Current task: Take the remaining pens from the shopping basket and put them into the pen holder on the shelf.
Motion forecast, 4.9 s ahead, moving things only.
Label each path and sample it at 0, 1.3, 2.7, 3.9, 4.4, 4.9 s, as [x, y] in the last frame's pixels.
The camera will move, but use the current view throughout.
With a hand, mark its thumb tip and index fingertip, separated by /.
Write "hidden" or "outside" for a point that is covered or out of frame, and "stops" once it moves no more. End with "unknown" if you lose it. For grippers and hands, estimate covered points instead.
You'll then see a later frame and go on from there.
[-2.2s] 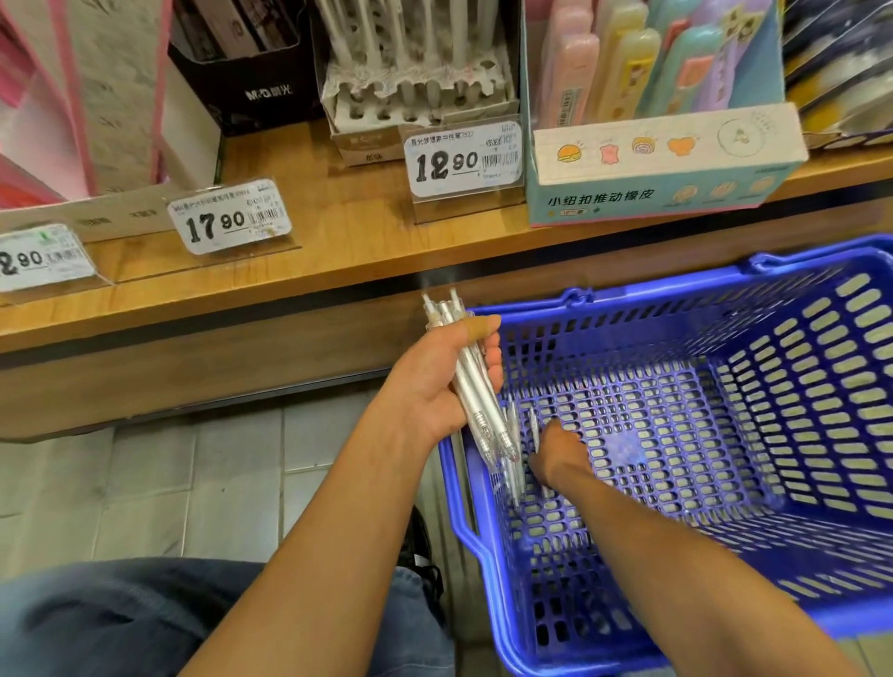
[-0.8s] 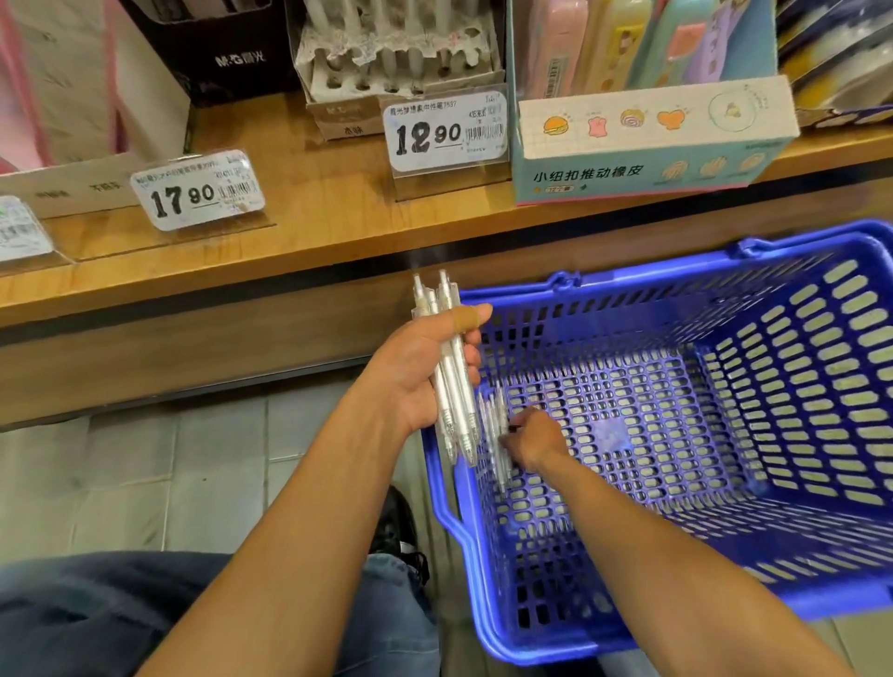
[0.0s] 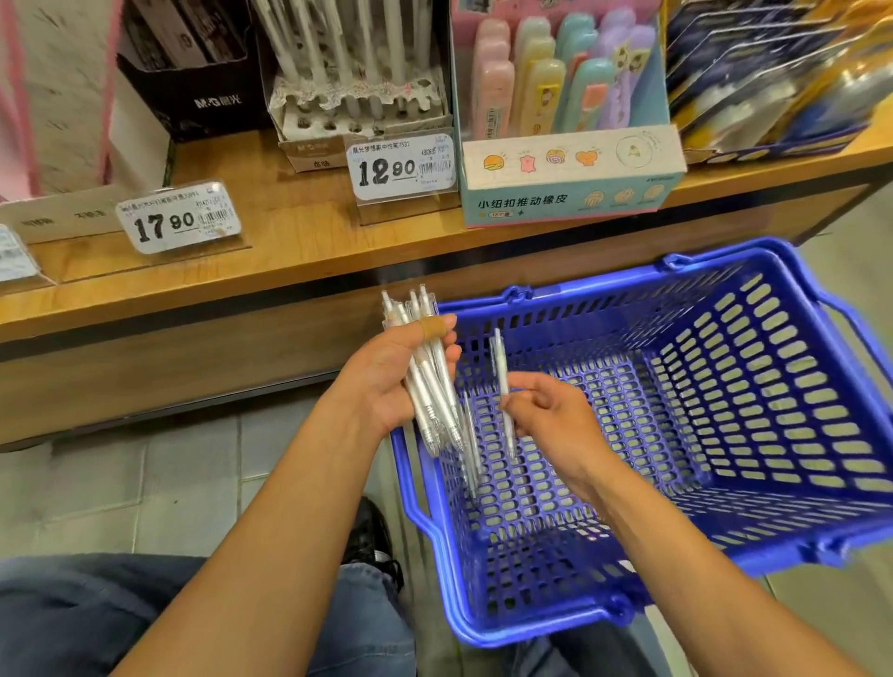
bunch of white pens: [424, 373] [413, 376] [406, 380] [402, 376] [415, 380] [410, 376]
white pen: hidden [471, 430] [444, 381] hidden hidden hidden
white pen: hidden hidden hidden [480, 422] [445, 365] hidden
left hand: [459, 324]/[458, 334] [439, 335]/[441, 323] [447, 313]/[444, 338] [430, 330]/[429, 334] [443, 308]/[449, 328] [433, 337]/[434, 338]
right hand: [500, 398]/[500, 379] [478, 442]/[481, 445] [429, 360]/[434, 359] [479, 413]/[479, 407] [433, 347]/[429, 334] [471, 388]/[469, 390]

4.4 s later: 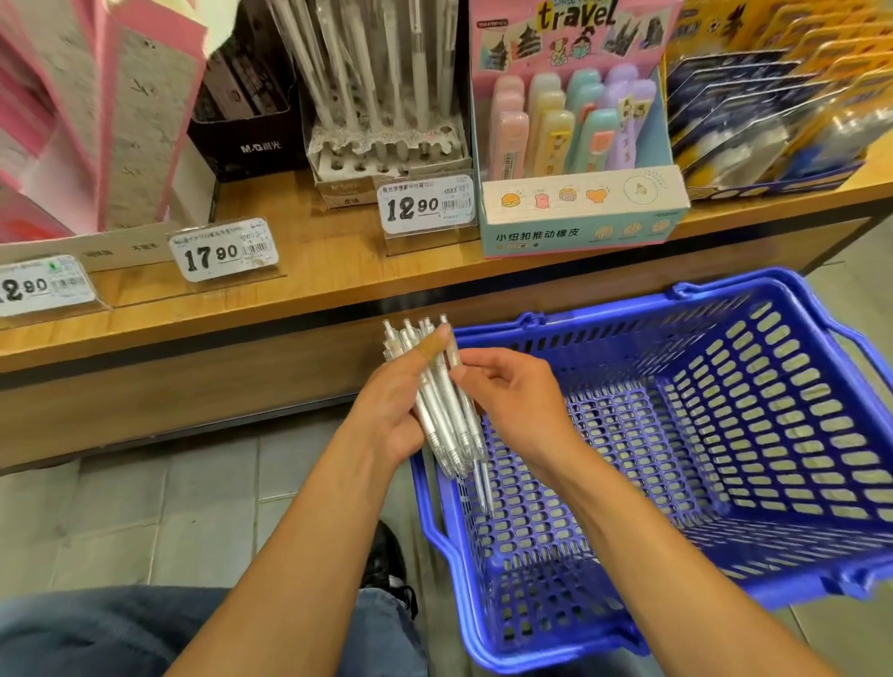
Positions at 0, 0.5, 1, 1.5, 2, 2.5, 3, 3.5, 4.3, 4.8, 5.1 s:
bunch of white pens: [434, 401] [429, 397] [423, 396] [404, 396] [409, 392] [401, 399] [396, 409] [246, 352] hidden hidden hidden
white pen: [487, 482] [487, 482] [488, 465] [483, 386] hidden hidden hidden hidden hidden hidden hidden
white pen: [477, 482] [477, 482] [477, 482] [477, 482] [477, 482] [476, 450] [502, 459] [622, 487] hidden hidden hidden
left hand: [462, 333]/[467, 352] [451, 360]/[452, 360] [444, 358]/[445, 361] [424, 346]/[427, 351] [441, 353]/[440, 355] [428, 363]/[425, 363] [417, 379]/[422, 374] [380, 284]/[398, 256] unknown
right hand: [453, 369]/[449, 357] [486, 410]/[484, 413] [480, 467]/[492, 473] [480, 387]/[473, 380] [437, 345]/[441, 362] [486, 452]/[489, 437] [503, 439]/[505, 455] [599, 393]/[599, 433] unknown

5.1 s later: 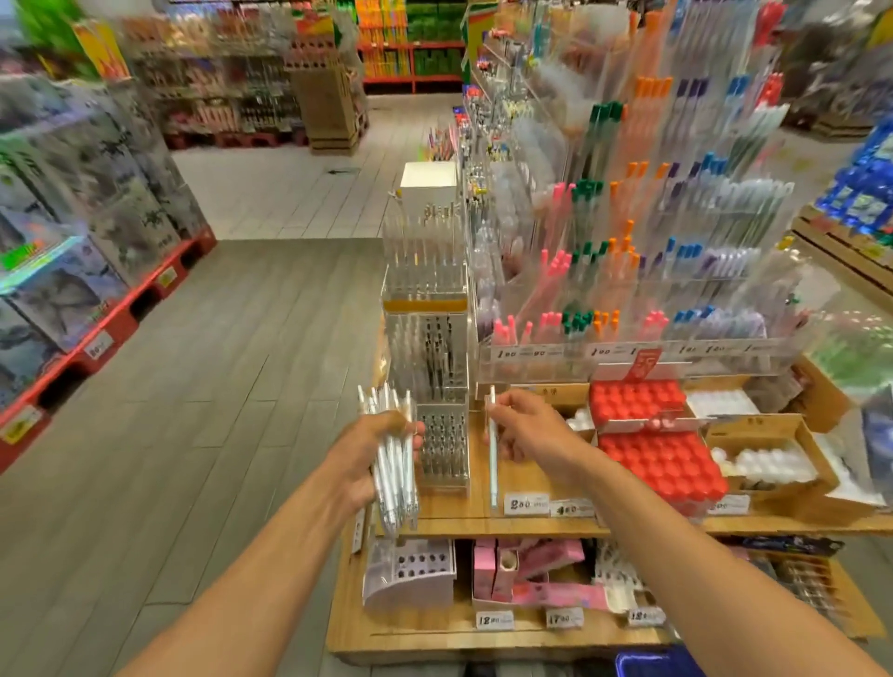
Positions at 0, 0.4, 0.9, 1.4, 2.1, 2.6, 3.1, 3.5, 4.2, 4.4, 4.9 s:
bunch of white pens: [391, 456] [392, 365] [384, 325] [385, 321] [381, 310] [374, 300] [353, 287] [359, 312] [367, 314] stops
white pen: [493, 447] [464, 329] [433, 226] [418, 223] hidden hidden hidden hidden hidden hidden hidden
white pen: hidden hidden hidden hidden hidden [391, 295] [373, 276] [418, 226] [412, 227] [412, 228] hidden
left hand: [416, 435]/[419, 426] [412, 344]/[417, 346] [401, 312]/[403, 308] [401, 308]/[400, 303] [395, 294]/[399, 290] [394, 288]/[401, 289] [377, 267]/[392, 277] [383, 292]/[386, 295] stops
right hand: [488, 404]/[489, 418] [470, 306]/[469, 316] [451, 214]/[450, 224] [431, 220]/[435, 220] [416, 232]/[418, 219] [393, 256]/[389, 254] [404, 231]/[400, 234] [415, 191]/[431, 193] [406, 197]/[421, 194] [403, 198]/[419, 195] [400, 237]/[412, 235]

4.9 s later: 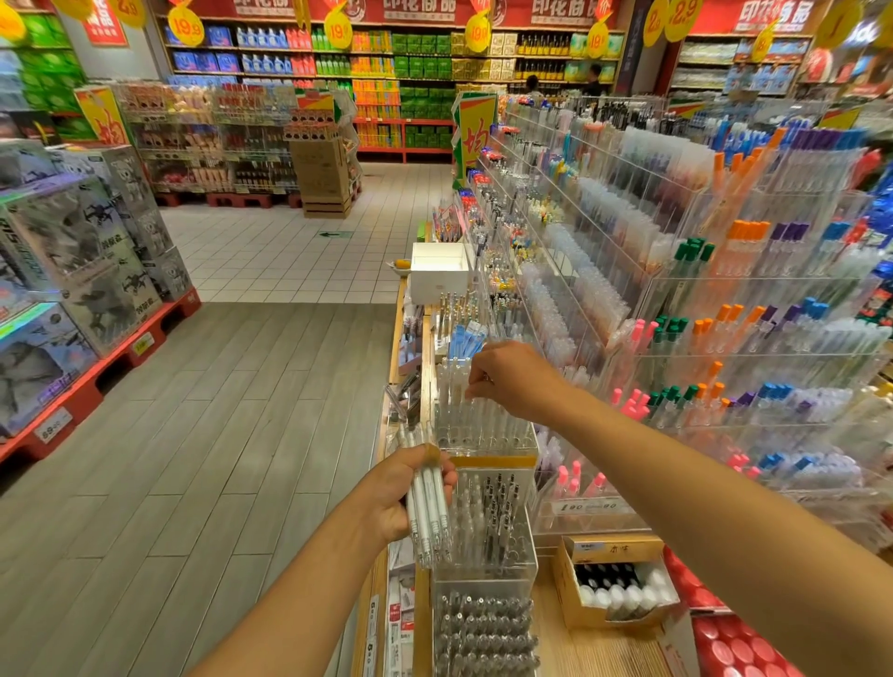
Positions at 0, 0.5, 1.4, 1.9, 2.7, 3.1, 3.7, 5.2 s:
bunch of white pens: [426, 498] [437, 496] [413, 501] [412, 500] [422, 489] [416, 488] [407, 494] [405, 480]
white pen: hidden [452, 486] [477, 402] [479, 391] hidden hidden hidden hidden
white pen: hidden hidden hidden hidden hidden [440, 468] [454, 396] hidden
left hand: [448, 465]/[451, 468] [468, 467]/[470, 463] [445, 471]/[442, 472] [436, 468]/[437, 467] [453, 455]/[459, 456] [446, 448]/[459, 452] [429, 455]/[424, 456] [429, 423]/[446, 431]
right hand: [465, 389]/[477, 384] [439, 426]/[449, 435] [487, 356]/[487, 361] [477, 356]/[480, 354] [440, 392]/[439, 386] [434, 401]/[441, 405] [448, 368]/[465, 362] [430, 383]/[433, 394]

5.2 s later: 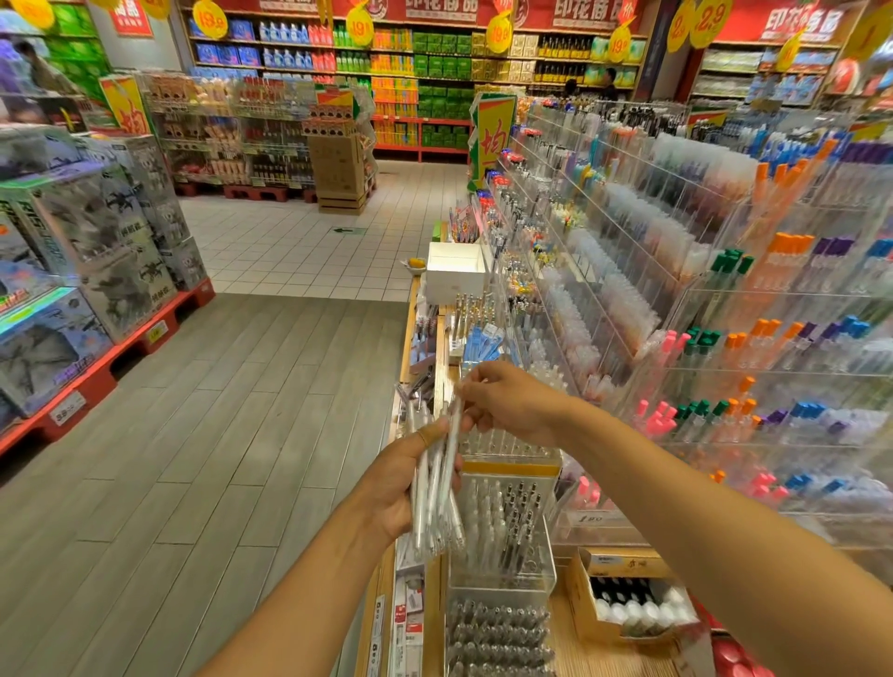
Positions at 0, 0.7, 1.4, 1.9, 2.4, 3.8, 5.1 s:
bunch of white pens: [430, 484] [418, 498] [451, 500] [495, 519] [490, 521] [486, 527] [502, 526]
white pen: [449, 454] [475, 393] hidden hidden hidden hidden hidden
white pen: hidden hidden [474, 487] [580, 412] [570, 415] hidden hidden
left hand: [456, 427]/[472, 436] [438, 455]/[439, 459] [488, 456]/[490, 459] [519, 471]/[524, 477] [508, 484]/[528, 482] [508, 484]/[520, 487] [544, 475]/[546, 489]
right hand: [458, 386]/[461, 397] [473, 363]/[478, 368] [470, 429]/[477, 446] [600, 369]/[602, 375] [566, 392]/[579, 394] [582, 363]/[588, 371] [504, 426]/[512, 426]

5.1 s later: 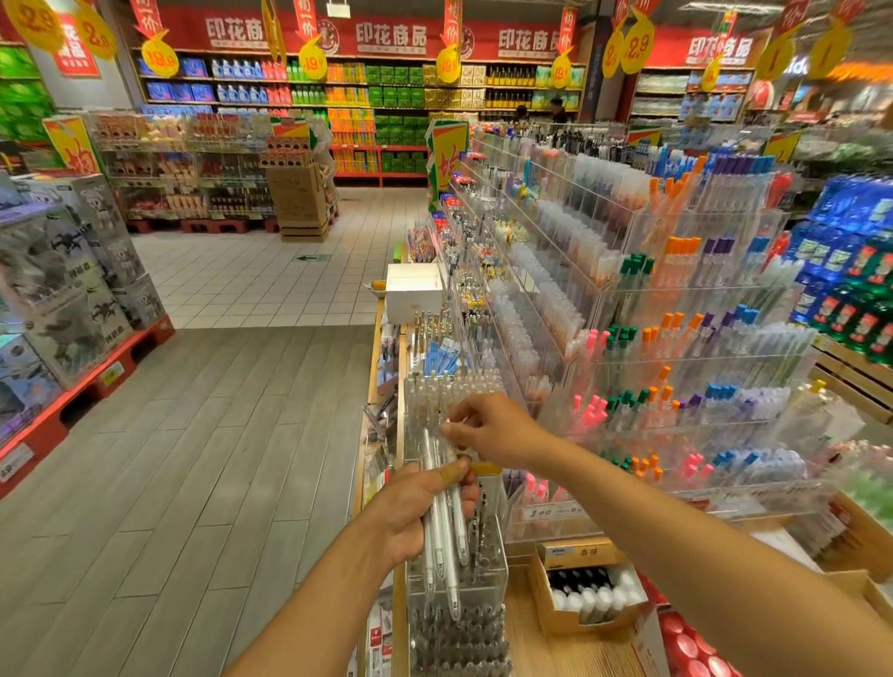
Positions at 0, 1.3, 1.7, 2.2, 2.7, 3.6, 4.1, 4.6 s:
bunch of white pens: [440, 519] [425, 521] [429, 519] [429, 517] [418, 519] [419, 512] [421, 517] [409, 523]
white pen: [455, 496] [471, 409] hidden hidden hidden hidden hidden hidden
white pen: hidden hidden [440, 488] [464, 453] [475, 403] hidden hidden hidden
white pen: hidden hidden hidden hidden hidden [442, 522] [462, 526] [469, 410]
left hand: [475, 468]/[478, 481] [442, 472]/[452, 471] [451, 462]/[464, 459] [434, 455]/[451, 469] [426, 481]/[425, 481] [433, 469]/[440, 464] [436, 465]/[448, 469] [420, 476]/[422, 487]
right hand: [439, 427]/[449, 427] [470, 395]/[475, 400] [437, 429]/[444, 447] [473, 398]/[473, 410] [471, 376]/[476, 377] [423, 441]/[422, 435] [430, 477]/[446, 496] [469, 375]/[473, 381]

